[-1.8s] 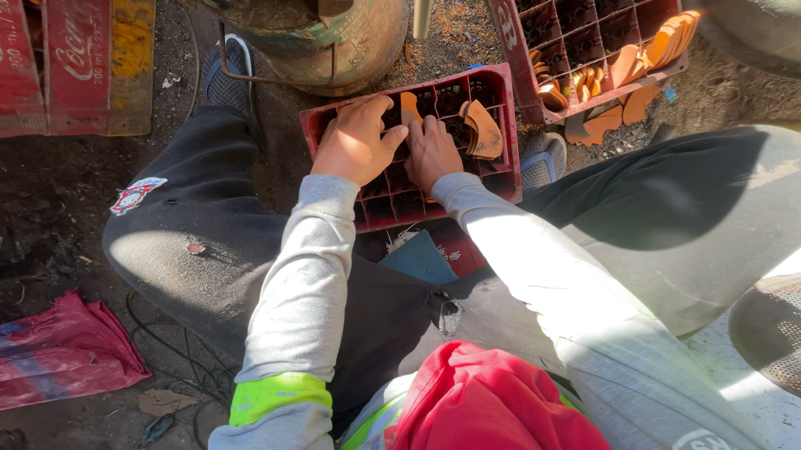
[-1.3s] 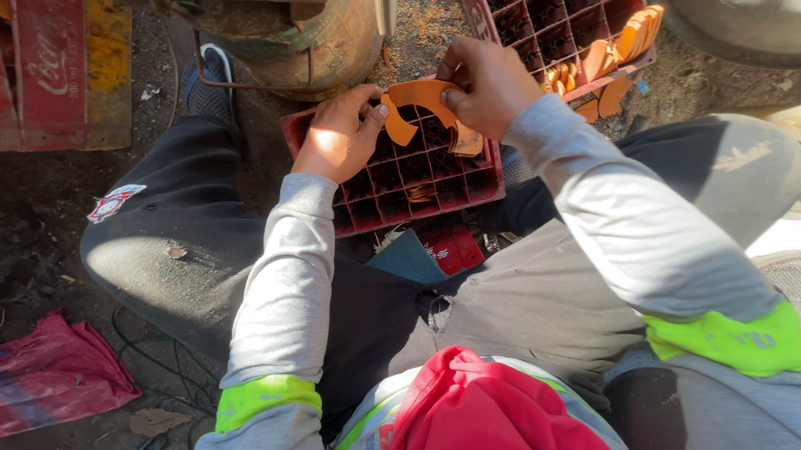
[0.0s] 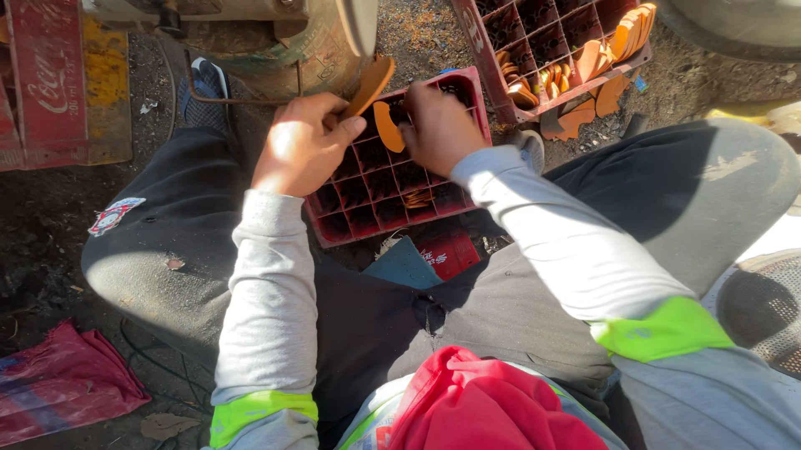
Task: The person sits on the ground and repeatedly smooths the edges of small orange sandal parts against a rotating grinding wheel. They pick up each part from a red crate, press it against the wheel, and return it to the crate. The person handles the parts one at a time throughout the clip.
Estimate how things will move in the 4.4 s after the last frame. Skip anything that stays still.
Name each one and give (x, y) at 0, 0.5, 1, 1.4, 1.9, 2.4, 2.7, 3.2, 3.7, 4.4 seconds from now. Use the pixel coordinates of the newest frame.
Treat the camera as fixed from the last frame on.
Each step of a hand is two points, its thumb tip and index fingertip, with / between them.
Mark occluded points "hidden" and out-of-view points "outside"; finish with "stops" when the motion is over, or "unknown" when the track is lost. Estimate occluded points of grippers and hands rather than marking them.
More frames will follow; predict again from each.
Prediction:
curved orange sandal piece: (369, 85) (370, 93) (370, 95) (372, 98) (404, 69) (373, 16) (372, 24) (388, 37) (374, 26) (385, 33)
small orange sandal piece: (388, 127) (388, 127) (375, 137) hidden hidden hidden hidden hidden hidden hidden
left hand: (361, 121)/(351, 110) (366, 129)/(352, 110) (365, 129)/(349, 110) (366, 131)/(351, 112) (396, 115)/(385, 98) (379, 71)/(394, 59) (379, 83)/(392, 71) (393, 98)/(398, 79) (380, 75)/(395, 70) (391, 94)/(395, 70)
right hand: (402, 126)/(413, 107) (394, 147)/(397, 125) (398, 127)/(394, 123) (396, 144)/(397, 138) (418, 68)/(406, 56) (401, 47)/outside (411, 60)/(376, 9) (408, 80)/(389, 26) (405, 58)/(377, 3) (410, 75)/(392, 25)

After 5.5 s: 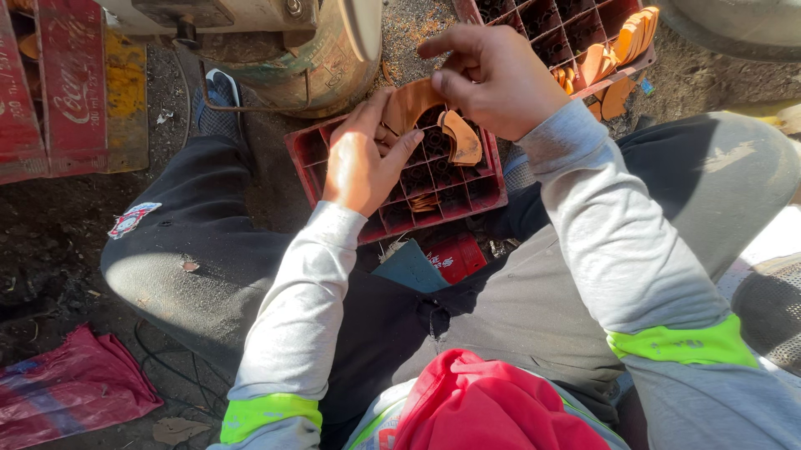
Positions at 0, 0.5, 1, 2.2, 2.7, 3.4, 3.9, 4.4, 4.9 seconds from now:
curved orange sandal piece: (411, 101) (381, 30) (399, 71) (383, 34) (390, 91) (414, 61) (383, 40) (402, 98) (430, 107)
left hand: (421, 134)/(393, 89) (383, 75)/(400, 72) (409, 114)/(399, 90) (387, 78)/(403, 66) (395, 128)/(369, 92) (429, 119)/(414, 88) (396, 84)/(407, 72) (389, 139)/(380, 104) (407, 143)/(403, 110)
right hand: (438, 77)/(421, 57) (419, 53)/(380, 0) (429, 81)/(404, 70) (420, 60)/(385, 17) (449, 95)/(416, 76) (414, 91)/(434, 75) (415, 60)/outside (444, 102)/(410, 78) (446, 113)/(431, 58)

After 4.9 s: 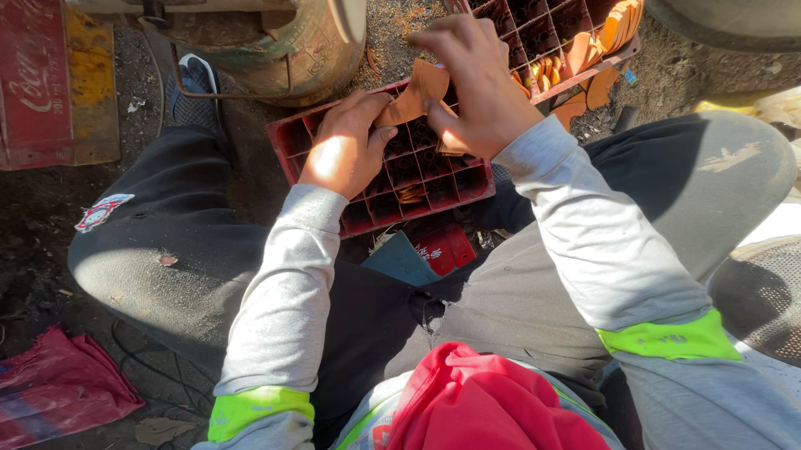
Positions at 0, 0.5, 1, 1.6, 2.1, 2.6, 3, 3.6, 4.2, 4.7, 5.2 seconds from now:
curved orange sandal piece: (417, 95) (367, 28) (415, 115) (456, 117) hidden hidden hidden hidden hidden hidden hidden
stack of orange sandal pieces: (449, 148) (449, 148) (449, 148) (449, 148) (427, 129) (394, 128) (368, 236) (314, 303) (309, 275) (313, 269) (297, 265)
left hand: (394, 132)/(389, 98) (383, 76)/(392, 55) (415, 125)/(415, 127) (417, 136)/(405, 131) (411, 143)/(396, 133) (396, 107)/(367, 91) (373, 124)/(383, 108) (364, 116)/(377, 102) stops
right hand: (433, 101)/(418, 43) (391, 54)/outside (424, 121)/(412, 101) (455, 121)/(459, 97) (431, 135)/(448, 115) (402, 142)/(429, 107) (386, 189)/(407, 132) (401, 188)/(408, 142) (410, 189)/(408, 150) (407, 202)/(405, 148) (410, 204)/(405, 145)

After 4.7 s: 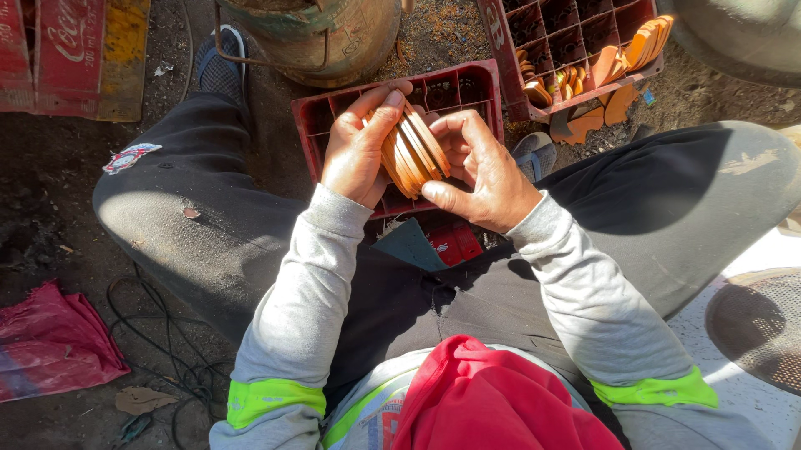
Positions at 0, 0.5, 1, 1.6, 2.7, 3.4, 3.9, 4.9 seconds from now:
stack of orange sandal pieces: (412, 150) (413, 148) (415, 148) (417, 147) (426, 142) (424, 140) (425, 140) (413, 144)
right hand: (426, 186)/(430, 134) (429, 188)/(430, 131) (422, 183)/(429, 128) (428, 182)/(432, 129) (433, 174)/(439, 117) (434, 182)/(439, 115) (433, 183)/(442, 114) (438, 174)/(426, 123)

